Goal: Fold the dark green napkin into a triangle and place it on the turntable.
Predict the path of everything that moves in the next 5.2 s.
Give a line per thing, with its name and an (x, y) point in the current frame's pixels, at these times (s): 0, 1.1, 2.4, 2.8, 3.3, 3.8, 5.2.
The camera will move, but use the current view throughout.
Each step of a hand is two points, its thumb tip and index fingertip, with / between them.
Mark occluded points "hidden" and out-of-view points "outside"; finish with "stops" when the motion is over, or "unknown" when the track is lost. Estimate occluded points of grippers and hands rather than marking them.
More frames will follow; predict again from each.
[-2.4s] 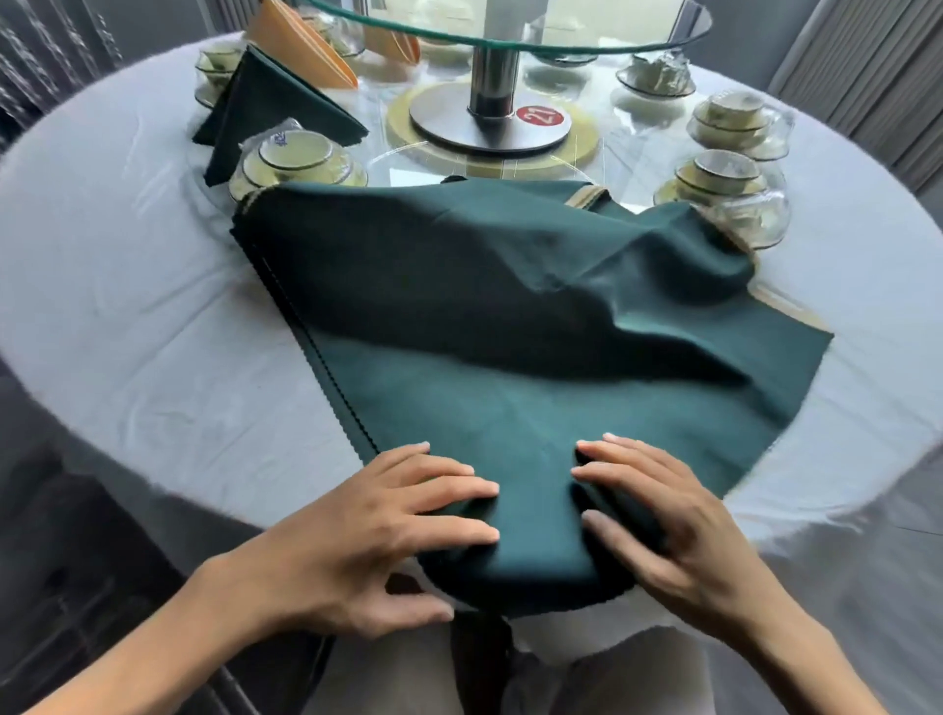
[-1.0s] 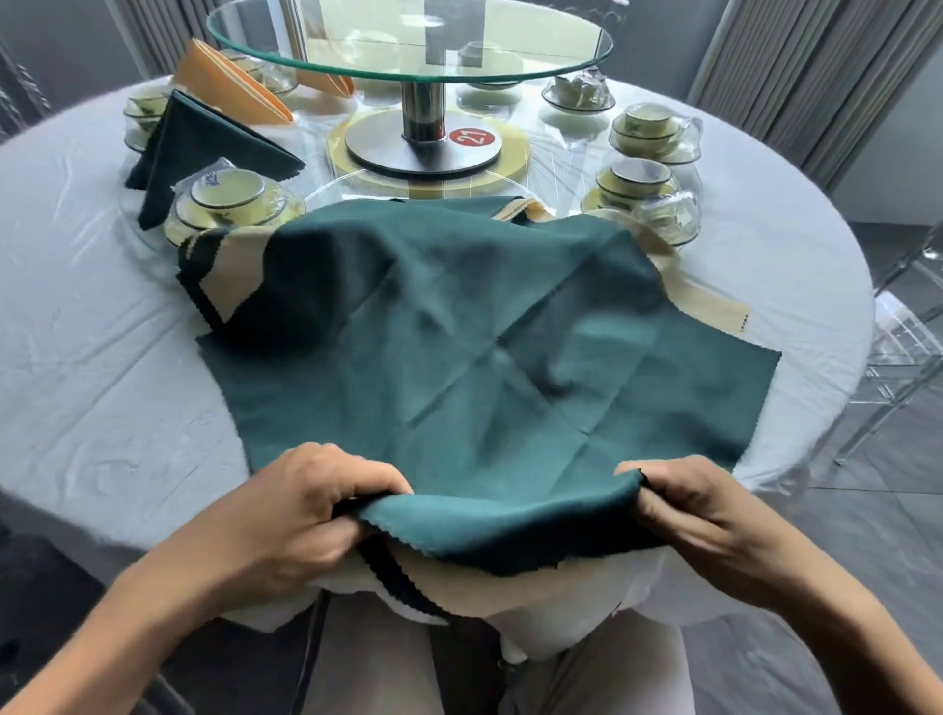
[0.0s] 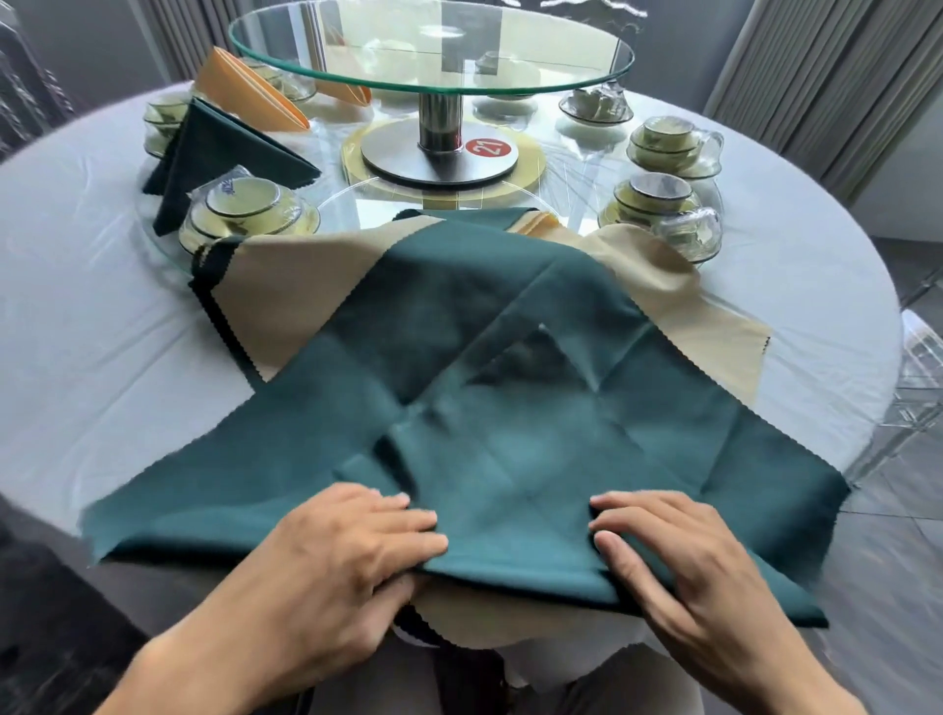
dark green napkin: (486, 435) (472, 400) (472, 380) (475, 373) (475, 357) (466, 382) (469, 389)
left hand: (424, 574)/(435, 553) (463, 506)/(436, 435) (398, 255)/(397, 283) (390, 246)/(380, 286) (490, 426)/(492, 400) (505, 487)/(497, 439) (244, 506)/(252, 432)
right hand: (599, 536)/(584, 522) (522, 272)/(514, 251) (514, 219)/(525, 240) (521, 210)/(527, 236) (524, 207)/(529, 233) (524, 238)/(536, 211) (546, 481)/(565, 430)

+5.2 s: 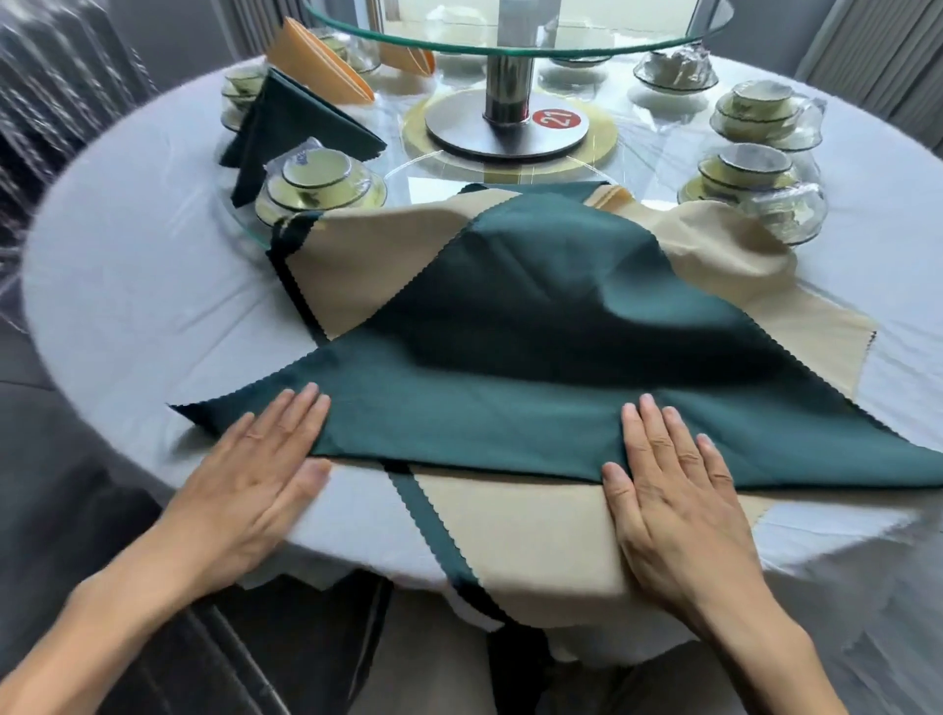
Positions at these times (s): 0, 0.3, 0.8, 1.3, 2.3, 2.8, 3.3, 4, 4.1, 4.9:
dark green napkin: (538, 369) (541, 363) (546, 367) (519, 428) (554, 420) (552, 426) (539, 424) (533, 419) (535, 421) (530, 431)
left hand: (319, 470)/(323, 399) (258, 449)/(274, 399) unknown
right hand: (615, 468)/(635, 418) (614, 469)/(636, 419) (539, 489)/(566, 428) (507, 569)/(508, 563) (503, 513)/(508, 457) (499, 524)/(506, 458) (509, 526)/(522, 466) (531, 567)/(520, 474) (607, 590)/(555, 481) (909, 465)/(905, 457)

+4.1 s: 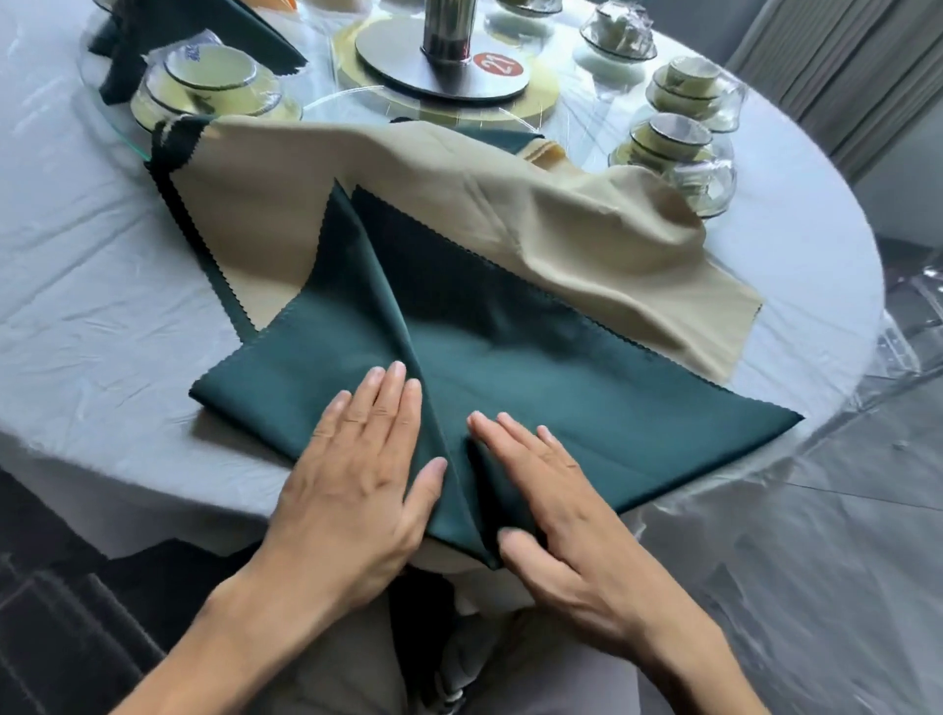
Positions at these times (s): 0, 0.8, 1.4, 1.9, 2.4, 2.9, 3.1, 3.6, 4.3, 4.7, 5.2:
dark green napkin: (449, 369) (446, 381) (415, 353) (409, 372) (374, 400) (378, 397) (369, 394) (372, 398) (378, 400) (384, 391) (442, 469)
left hand: (430, 462)/(404, 396) (502, 520)/(415, 403) (508, 533)/(423, 387) (441, 553)/(498, 477) (282, 561)/(414, 474) (322, 557)/(414, 477) (323, 577)/(423, 480) (310, 586)/(422, 484) (343, 523)/(419, 495) (321, 512)/(405, 471) (447, 454)/(481, 435)
right hand: (506, 531)/(466, 428) (776, 420)/(773, 411) (447, 207)/(467, 211) (431, 232)/(437, 228) (415, 255)/(424, 266) (414, 261)/(425, 244) (421, 262)/(425, 242) (519, 401)/(518, 336) (434, 464)/(428, 400) (463, 515)/(439, 430) (566, 443)/(607, 487)

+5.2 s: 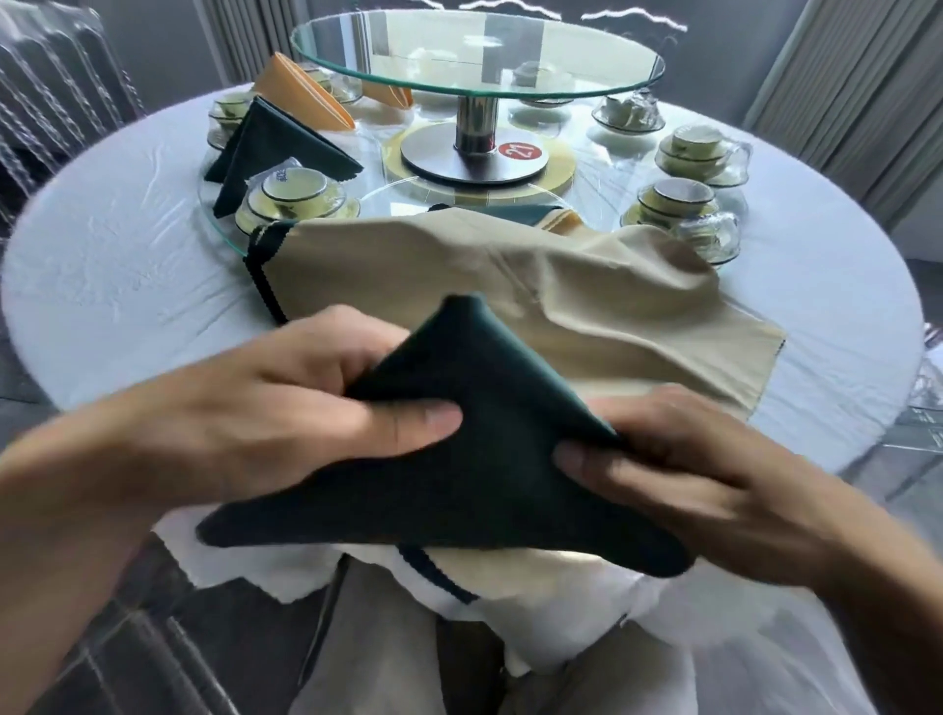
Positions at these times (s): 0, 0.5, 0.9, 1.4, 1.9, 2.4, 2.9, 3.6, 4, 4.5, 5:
dark green napkin: (464, 464) (540, 484) (534, 492) (528, 494) (531, 497) (533, 496) (529, 446) (544, 478) (536, 489) (533, 499) (543, 482)
left hand: (465, 446)/(488, 435) (536, 403)/(561, 405) (543, 369)/(551, 376) (538, 347)/(544, 352) (485, 453)/(497, 410) (483, 427)/(484, 397) (495, 341)/(499, 338) (461, 400)/(468, 401) (408, 452)/(412, 456) (525, 444)/(526, 407) (535, 390)/(519, 406)
right hand: (560, 448)/(598, 484) (609, 417)/(615, 439) (582, 381)/(573, 393) (550, 347)/(543, 359) (575, 436)/(584, 384) (605, 429)/(615, 405) (588, 343)/(591, 343) (661, 448)/(657, 435) (640, 492)/(631, 493) (579, 450)/(572, 413) (570, 394)/(598, 410)

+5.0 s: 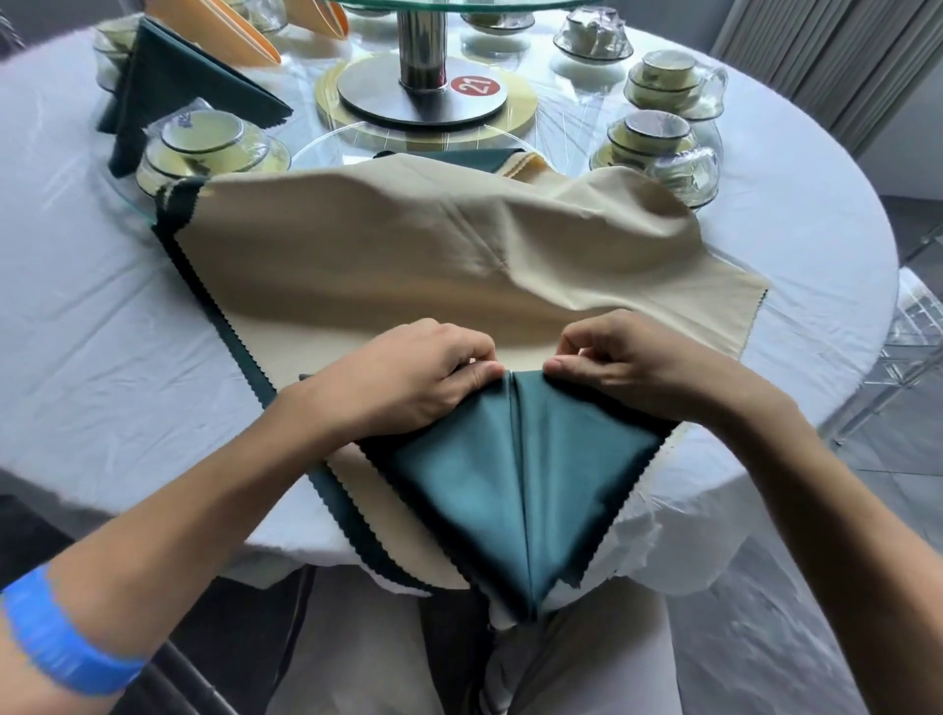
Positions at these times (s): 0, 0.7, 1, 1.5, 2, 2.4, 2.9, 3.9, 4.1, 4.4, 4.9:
dark green napkin: (516, 464) (508, 446) (509, 444) (524, 435) (520, 443) (519, 438) (529, 433) (514, 431) (510, 430) (551, 423) (526, 421)
left hand: (502, 365)/(486, 382) (448, 553)/(484, 497) (480, 515)/(504, 501) (527, 509)/(528, 506) (503, 539)/(515, 538) (538, 485)/(531, 418) (536, 483)/(536, 427) (481, 387)/(544, 380) (484, 384)/(543, 389) (534, 383)/(604, 355) (486, 417)/(490, 361)
right hand: (541, 366)/(573, 381) (610, 501)/(580, 448) (583, 539)/(581, 523) (586, 545)/(574, 552) (596, 472)/(575, 436) (549, 477)/(540, 411) (553, 471)/(554, 406) (526, 501)/(523, 438) (523, 515)/(521, 436) (546, 452)/(569, 354) (572, 386)/(568, 338)

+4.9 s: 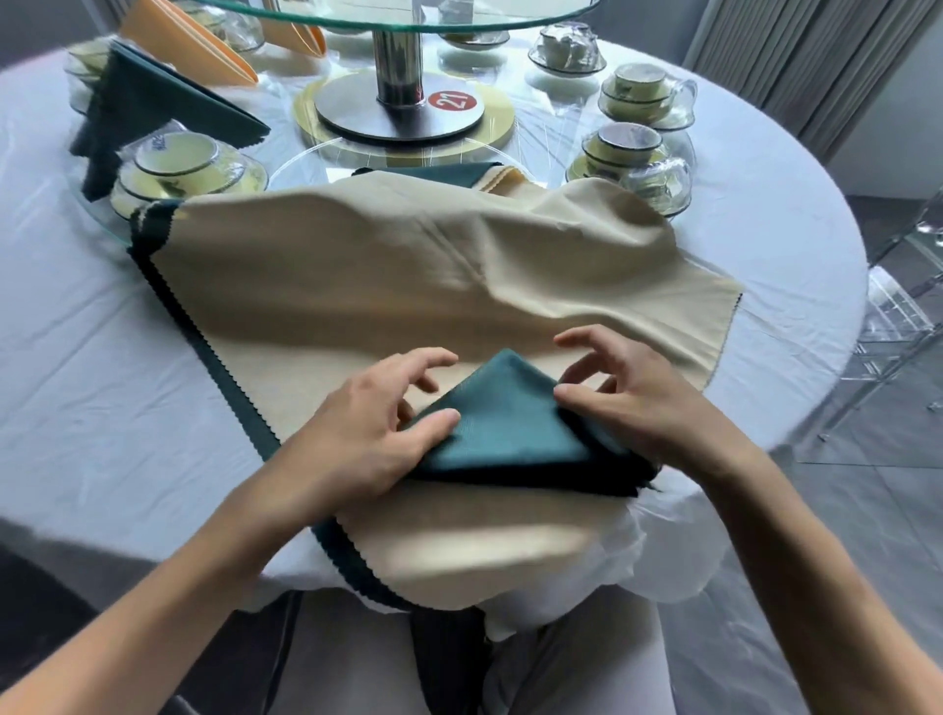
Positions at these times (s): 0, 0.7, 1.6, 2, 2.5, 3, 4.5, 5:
dark green napkin: (508, 435) (510, 446) (507, 449) (513, 446) (537, 428) (545, 470) (524, 399) (498, 374)
left hand: (467, 432)/(470, 376) (401, 500)/(416, 483) (431, 461)/(433, 406) (467, 449)/(452, 406) (550, 490)/(553, 474) (478, 475)/(492, 376) (465, 388)/(473, 374) (398, 163)/(380, 172)
right hand: (553, 397)/(548, 350) (638, 487)/(615, 475) (615, 448)/(619, 379) (613, 447)/(623, 383) (506, 476)/(535, 393) (577, 415)/(540, 408) (524, 408)/(508, 380) (515, 378)/(522, 400)

